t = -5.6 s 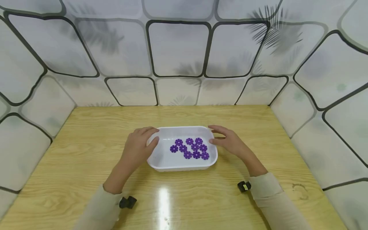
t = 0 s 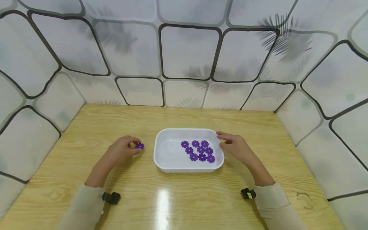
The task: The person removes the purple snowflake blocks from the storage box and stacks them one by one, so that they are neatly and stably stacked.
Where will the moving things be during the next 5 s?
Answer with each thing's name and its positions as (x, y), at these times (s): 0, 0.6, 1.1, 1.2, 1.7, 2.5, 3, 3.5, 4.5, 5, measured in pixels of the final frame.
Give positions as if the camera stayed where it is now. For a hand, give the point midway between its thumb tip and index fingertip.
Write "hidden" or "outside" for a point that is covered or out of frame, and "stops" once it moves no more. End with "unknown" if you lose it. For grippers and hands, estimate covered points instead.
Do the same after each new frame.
purple snowflake block: (185, 144) (185, 144) (185, 144) (185, 144) (185, 144) (185, 144) (185, 147) (186, 148) (187, 141) (172, 142)
left hand: (141, 146) (141, 149) (147, 142) (152, 140) (181, 139) (186, 143) (186, 148) (188, 150) (188, 143) (174, 145)

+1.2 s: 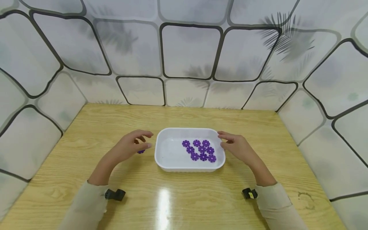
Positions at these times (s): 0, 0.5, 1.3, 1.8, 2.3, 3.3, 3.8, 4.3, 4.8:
purple snowflake block: (186, 144) (186, 144) (186, 144) (186, 146) (187, 147) (188, 140) (172, 141) (155, 139) (140, 144)
left hand: (153, 140) (182, 138) (187, 142) (187, 147) (189, 150) (189, 142) (175, 144) (157, 141) (142, 145)

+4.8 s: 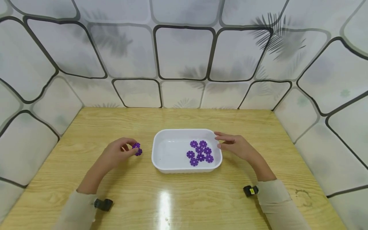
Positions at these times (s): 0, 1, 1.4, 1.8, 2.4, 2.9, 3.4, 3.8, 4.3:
left hand: (139, 146) (139, 151) (140, 152) (140, 150) (154, 136) (174, 141) (188, 148) (192, 152) (192, 153)

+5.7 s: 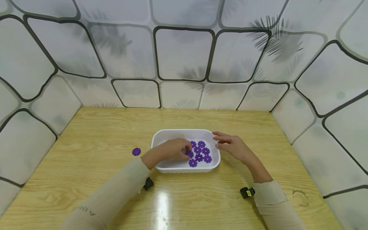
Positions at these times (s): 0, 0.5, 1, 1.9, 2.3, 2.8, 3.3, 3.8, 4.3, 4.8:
purple snowflake block: (190, 154) (188, 149) (171, 141) (138, 145) (136, 149) stops
left hand: (190, 155) (189, 151) (172, 144) (140, 146) (137, 149) (137, 151) (138, 151) (138, 148) (153, 137) (181, 146)

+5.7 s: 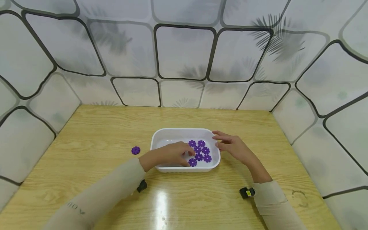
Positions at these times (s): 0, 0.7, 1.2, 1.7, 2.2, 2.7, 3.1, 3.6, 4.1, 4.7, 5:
purple snowflake block: (193, 162) (192, 163) (192, 162) (189, 152) (168, 142) (142, 140) (135, 147) (135, 149) stops
left hand: (192, 162) (193, 164) (193, 163) (191, 154) (170, 144) (144, 142) (137, 147) (137, 150) (137, 150) (147, 139) (161, 139)

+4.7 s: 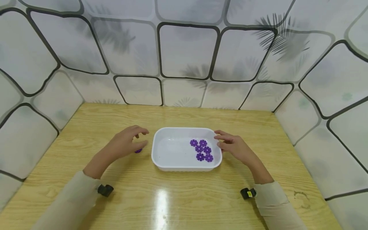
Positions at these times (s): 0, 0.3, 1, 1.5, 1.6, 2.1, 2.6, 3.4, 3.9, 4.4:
left hand: (149, 138) (163, 138) (196, 152) (201, 157) (201, 158) (201, 160) (201, 162) (200, 160) (200, 162) (197, 161)

